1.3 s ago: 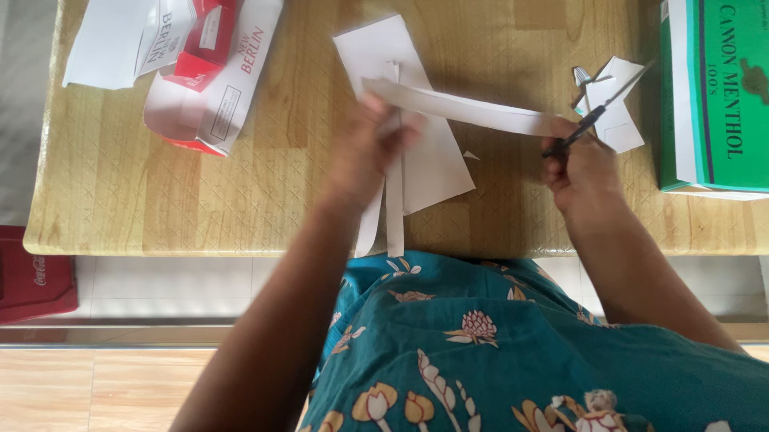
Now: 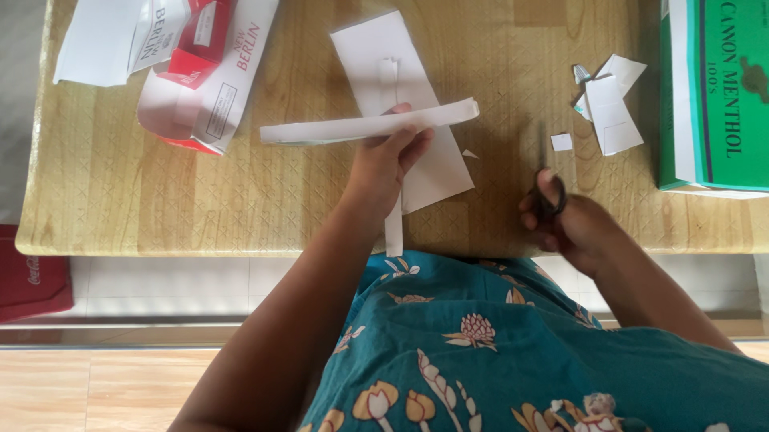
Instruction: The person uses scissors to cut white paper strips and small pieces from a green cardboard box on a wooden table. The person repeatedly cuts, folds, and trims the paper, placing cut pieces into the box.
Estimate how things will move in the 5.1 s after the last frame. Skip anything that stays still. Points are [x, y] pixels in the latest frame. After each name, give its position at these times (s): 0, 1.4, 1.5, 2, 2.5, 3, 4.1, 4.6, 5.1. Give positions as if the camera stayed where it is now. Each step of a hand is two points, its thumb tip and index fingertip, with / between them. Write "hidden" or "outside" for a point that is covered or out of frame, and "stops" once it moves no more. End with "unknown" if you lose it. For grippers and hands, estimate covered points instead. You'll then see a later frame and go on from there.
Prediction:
black-handled scissors: [543, 180] [528, 167] [513, 191] [530, 191] [512, 186] [521, 197] [489, 200] [514, 183] [584, 100]
white paper strip: [370, 125] [379, 131] [361, 125] [376, 118] [395, 119] [384, 112] [392, 94] [378, 101] [439, 117]
white rectangular card: [404, 106] [404, 106] [404, 106] [404, 106] [404, 106] [392, 110] [382, 110] [363, 108] [366, 104]
white paper strip: [393, 206] [393, 206] [393, 206] [393, 206] [393, 206] [375, 202] [328, 145] [329, 145] [356, 92]
white paper strip: [369, 237] [369, 237] [369, 237] [369, 237] [369, 237] hidden [309, 160] [310, 162] [318, 159]
left hand: [410, 127]/[407, 111] [431, 138]/[432, 123] [414, 135]/[416, 120] [419, 145]/[427, 133] [424, 159]/[428, 142] [408, 158]/[413, 140] [396, 145]/[409, 133] [380, 148]/[385, 136] [417, 169]/[434, 162]
right hand: [549, 166]/[528, 208] [533, 163]/[516, 206] [532, 179]/[516, 227] [538, 169]/[523, 213] [516, 179]/[516, 220] [520, 196]/[534, 229] [499, 203]/[491, 216] [522, 182]/[516, 207] [564, 129]/[558, 139]

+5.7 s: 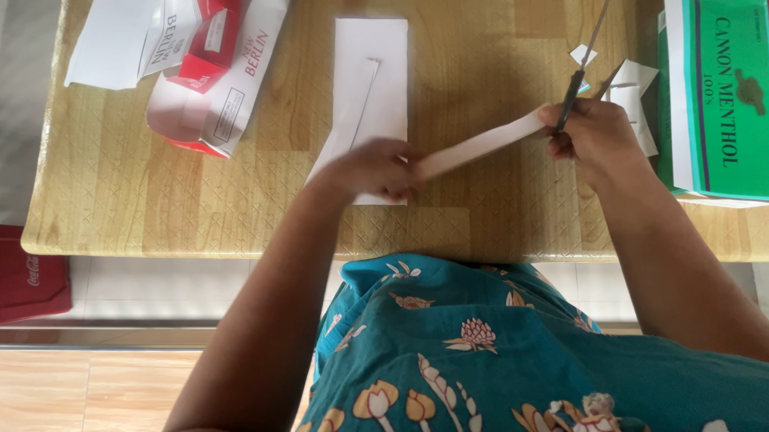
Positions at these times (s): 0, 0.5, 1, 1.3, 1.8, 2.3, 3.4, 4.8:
black-handled scissors: [577, 82] [575, 103] [523, 172] [495, 174] [491, 171] [491, 168] [493, 179] [491, 181]
white paper strip: [476, 146] [458, 138] [428, 108] [457, 121] [461, 128] [463, 127] [419, 131] [478, 142]
left hand: [414, 177]/[420, 175] [374, 136]/[381, 124] [354, 126]/[359, 116] [377, 137]/[382, 127] [383, 140]/[388, 131] [383, 138]/[387, 129] [380, 140]/[385, 130] [436, 145]/[442, 136]
right hand: [545, 109]/[543, 116] [542, 137]/[542, 147] [536, 181]/[513, 217] [511, 188]/[487, 220] [503, 179]/[488, 218] [503, 179]/[489, 217] [511, 190]/[494, 235] [506, 188]/[494, 237]

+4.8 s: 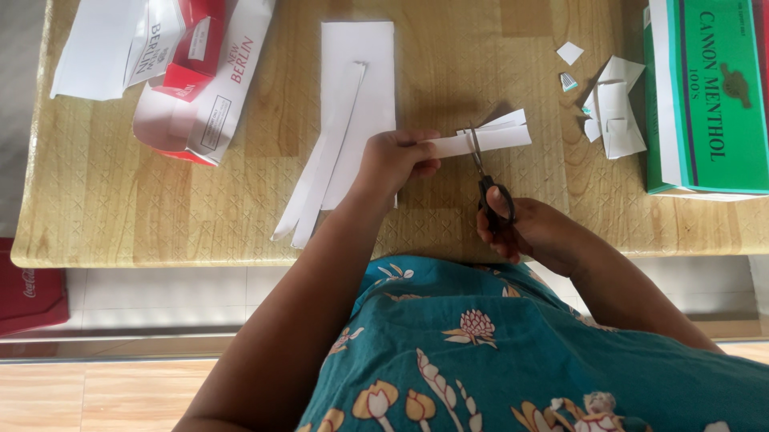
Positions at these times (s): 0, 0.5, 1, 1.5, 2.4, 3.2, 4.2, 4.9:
black-handled scissors: [484, 180] [492, 175] [483, 207] stops
white paper strip: [471, 142] [472, 139] [431, 121] [438, 139] [450, 148] [458, 123] hidden hidden
bunch of short white paper pieces: [505, 120] [505, 120] [505, 120] [481, 133] [506, 138] [482, 139] [466, 138] [444, 124]
white cardboard offcuts: [616, 108] [616, 108] [616, 108] [616, 108] [616, 108] [616, 108] [616, 108] [619, 72]
left hand: [430, 145]/[435, 137] [437, 143]/[440, 135] [414, 123]/[417, 117] [425, 140]/[428, 131] [442, 157]/[447, 153] [442, 122]/[479, 150] [454, 137]/[454, 141] [431, 131]/[449, 128]
right hand: [499, 187]/[489, 235] [494, 179]/[497, 220] [501, 222]/[519, 221] [473, 126]/[460, 98] [507, 124]/[495, 123] [486, 136]/[475, 131] [464, 136]/[456, 138] [586, 103]/[595, 78]

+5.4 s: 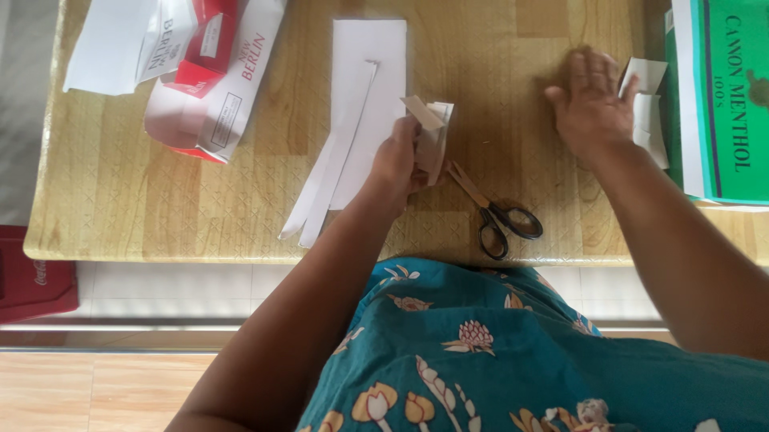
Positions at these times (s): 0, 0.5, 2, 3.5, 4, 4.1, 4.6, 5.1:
green Canon Menthol box: [723, 102] [723, 102] [723, 102] [723, 102] [723, 102] [723, 102] [727, 92] [685, 54]
bunch of short white paper pieces: [430, 134] [430, 142] [439, 154] [512, 129] [482, 136] [455, 142] [430, 153] [438, 124]
red and white New Berlin carton: [210, 77] [210, 77] [210, 77] [218, 54] [210, 80] stops
left hand: [412, 118]/[433, 135] [435, 131]/[439, 138] [438, 144]/[443, 137] [189, 66]/[158, 38] [433, 113]/[430, 98] [468, 138]/[475, 152] [430, 133]/[445, 135] [454, 112]/[458, 120]
right hand: [551, 82]/[578, 48] [515, 134]/[524, 103] [614, 184]/[606, 195] [509, 133]/[506, 137] [485, 143]/[482, 151] [469, 157]/[464, 164] [666, 188]/[753, 150] outside/[762, 63]

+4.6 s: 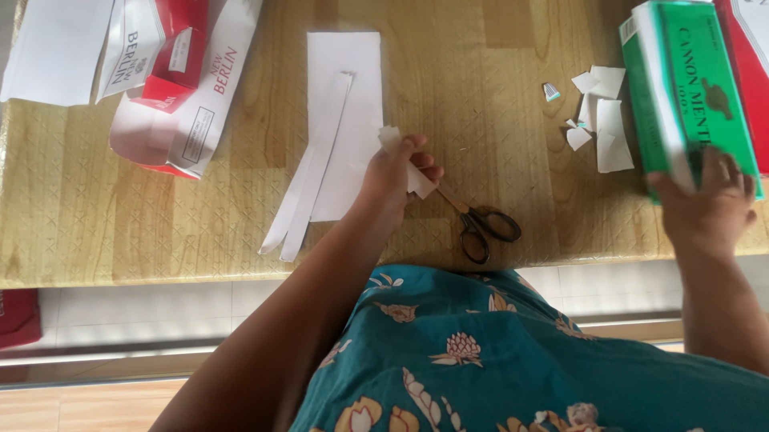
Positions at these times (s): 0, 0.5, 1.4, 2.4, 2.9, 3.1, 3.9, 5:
black-handled scissors: [469, 216] [469, 216] [469, 216] [469, 216] [469, 216] [469, 216] [458, 225] [463, 239]
green Canon Menthol box: [691, 98] [647, 64] [454, 88] [440, 100] [409, 115] [398, 126] [366, 120] [377, 99]
bunch of short white paper pieces: [407, 162] [415, 132] hidden hidden hidden hidden hidden hidden
left hand: [407, 143]/[422, 144] [429, 121]/[434, 128] [384, 103]/[361, 108] [305, 93]/[361, 99] [337, 111]/[380, 102] [296, 103]/[363, 106] [284, 100]/[343, 100] [301, 76]/[359, 79]
right hand: [639, 190]/[720, 152] [748, 83]/[723, 70] [553, 102]/[537, 87] [519, 125]/[502, 118] [509, 151]/[492, 141] [497, 167]/[481, 162] [475, 226]/[500, 213] [493, 236]/[478, 275]

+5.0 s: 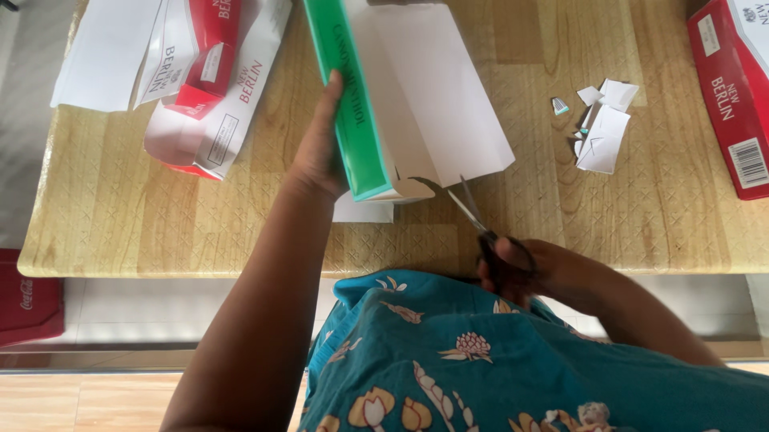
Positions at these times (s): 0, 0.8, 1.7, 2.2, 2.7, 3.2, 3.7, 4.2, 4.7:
black-handled scissors: [485, 234] [464, 219] [475, 211] [474, 208] [478, 203] [476, 202] [471, 205] [475, 197] [478, 204]
green Canon Menthol box: [408, 98] [433, 108] [431, 100] [437, 101] [440, 114] [438, 113] [432, 115] [431, 119] [432, 124]
left hand: [334, 76]/[383, 83] [437, 158]/[401, 72] [397, 146]/[393, 72] [399, 148]/[397, 76] [404, 162]/[403, 92] [402, 170]/[401, 97] [396, 177]/[399, 99] [392, 174]/[388, 101] [391, 177]/[385, 107]
right hand: [507, 239]/[489, 278] [475, 218]/[467, 261] [492, 216]/[478, 255] [487, 213]/[481, 251] [490, 207]/[483, 246] [493, 200]/[478, 245] [491, 203]/[477, 248] [492, 196]/[478, 238] [490, 198]/[480, 239]

